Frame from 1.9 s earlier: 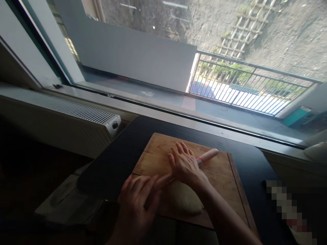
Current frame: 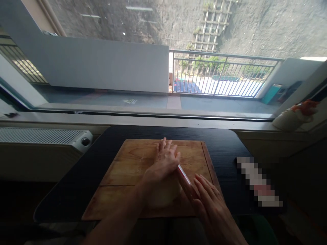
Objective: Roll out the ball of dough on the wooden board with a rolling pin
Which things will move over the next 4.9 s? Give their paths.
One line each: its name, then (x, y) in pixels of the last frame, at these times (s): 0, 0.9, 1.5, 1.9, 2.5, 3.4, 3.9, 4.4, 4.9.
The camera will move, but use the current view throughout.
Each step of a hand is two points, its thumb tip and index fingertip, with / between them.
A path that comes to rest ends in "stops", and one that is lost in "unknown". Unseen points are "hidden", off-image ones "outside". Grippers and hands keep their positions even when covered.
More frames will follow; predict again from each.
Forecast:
wooden rolling pin with red and white label: (183, 176) (168, 177) (176, 186) (170, 185) (172, 192) (168, 186) (163, 186) (156, 184) (157, 183)
left hand: (178, 153)/(177, 150) (172, 175)/(171, 158) (161, 226)/(175, 201) (151, 214)/(161, 192) (143, 206)/(152, 188) (143, 181)/(149, 170) (138, 183)/(145, 174) (128, 192)/(135, 181) (126, 200)/(133, 187)
right hand: (200, 201)/(196, 179) (208, 158)/(201, 147) (193, 163)/(188, 154) (179, 164)/(176, 158) (190, 196)/(184, 177) (178, 181)/(175, 166) (170, 174)/(167, 162) (150, 171)/(153, 155) (148, 178)/(150, 162)

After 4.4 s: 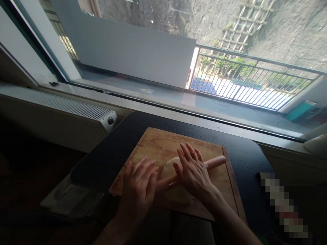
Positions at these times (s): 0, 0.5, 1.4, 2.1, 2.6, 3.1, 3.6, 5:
wooden rolling pin with red and white label: (180, 177) (181, 176) (190, 184) (180, 183) (174, 177) (183, 174) (185, 172) (195, 171)
left hand: (154, 178)/(160, 169) (151, 184)/(158, 174) (140, 167)/(147, 159) (151, 185)/(158, 174) (161, 158)/(164, 151) (169, 157)/(171, 149) (178, 150)/(179, 142) (205, 158)/(209, 150)
right hand: (175, 163)/(178, 148) (172, 169)/(174, 154) (167, 194)/(164, 172) (204, 178)/(201, 173) (195, 172)/(192, 162) (205, 174)/(201, 163) (207, 184)/(204, 169) (256, 207)/(252, 188)

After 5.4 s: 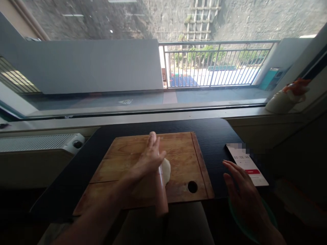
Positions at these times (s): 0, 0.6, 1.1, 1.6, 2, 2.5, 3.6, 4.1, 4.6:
wooden rolling pin with red and white label: (158, 169) (164, 168) (159, 168) (159, 167) (160, 165) (161, 164) (149, 161) (150, 171) (112, 178)
left hand: (165, 151)/(162, 137) (174, 160)/(180, 145) (151, 199)/(157, 175) (145, 181)/(151, 168) (147, 176)/(150, 161) (147, 175)/(152, 160) (128, 175)/(133, 161) (127, 185)/(136, 172) (81, 202)/(83, 184)
right hand: (227, 177)/(223, 163) (216, 161)/(211, 149) (165, 144)/(162, 145) (173, 156)/(170, 151) (175, 156)/(174, 149) (173, 156)/(171, 149) (149, 151)/(153, 143) (167, 166)/(165, 157) (137, 145)/(138, 143)

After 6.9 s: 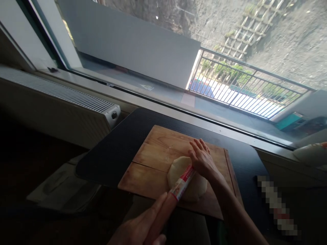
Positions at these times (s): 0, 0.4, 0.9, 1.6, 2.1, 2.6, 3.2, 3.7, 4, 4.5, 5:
wooden rolling pin with red and white label: (181, 186) (189, 192) (195, 195) (194, 192) (195, 186) (200, 187) (203, 178) (204, 179) (200, 180) (194, 176) (197, 176)
right hand: (188, 150)/(188, 142) (190, 153)/(192, 143) (190, 152)/(193, 141) (177, 159)/(178, 144) (192, 193)/(185, 171) (228, 218)/(221, 196) (235, 201)/(229, 184) (234, 198)/(228, 182) (226, 181)/(220, 171) (203, 153)/(198, 150) (197, 154)/(191, 148)

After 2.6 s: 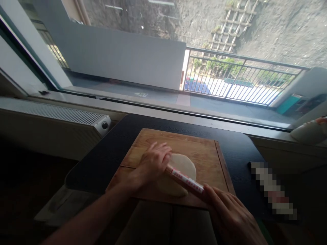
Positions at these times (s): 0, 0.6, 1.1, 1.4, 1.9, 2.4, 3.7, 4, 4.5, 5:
wooden rolling pin with red and white label: (184, 180) (188, 171) (188, 172) (184, 173) (179, 170) (182, 170) (180, 176) (181, 166) (183, 166) (184, 169)
left hand: (169, 155)/(173, 152) (173, 150)/(174, 145) (169, 164)/(170, 154) (160, 182)/(165, 164) (158, 208)/(170, 186) (180, 217)/(195, 206) (150, 198)/(161, 185) (163, 168)/(169, 160) (168, 166)/(172, 156) (169, 167)/(173, 157)
right hand: (211, 206)/(204, 186) (218, 188)/(212, 173) (219, 186)/(212, 171) (210, 170)/(204, 161) (188, 147)/(184, 145) (182, 149)/(177, 144) (193, 174)/(192, 161) (190, 159)/(191, 151) (187, 162)/(188, 149) (186, 168)/(187, 154)

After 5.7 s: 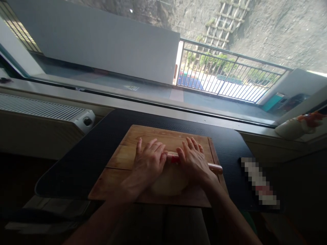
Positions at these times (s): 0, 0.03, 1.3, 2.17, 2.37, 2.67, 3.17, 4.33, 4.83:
wooden rolling pin with red and white label: (180, 159) (180, 161) (151, 166) (156, 183) (152, 177) (154, 187) (149, 181) (147, 179) (149, 184)
left hand: (165, 156)/(167, 148) (165, 156)/(167, 149) (157, 171)/(161, 162) (134, 198)/(151, 181) (136, 202)/(149, 181) (125, 213)/(142, 189) (126, 214)/(143, 188) (130, 210)/(144, 182) (137, 210)/(152, 183)
right hand: (179, 154)/(182, 145) (180, 155)/(182, 146) (184, 139)/(181, 133) (184, 159)/(179, 153) (163, 136)/(162, 132) (178, 154)/(172, 148) (158, 140)/(157, 135) (143, 137)/(145, 128) (144, 146)/(144, 137)

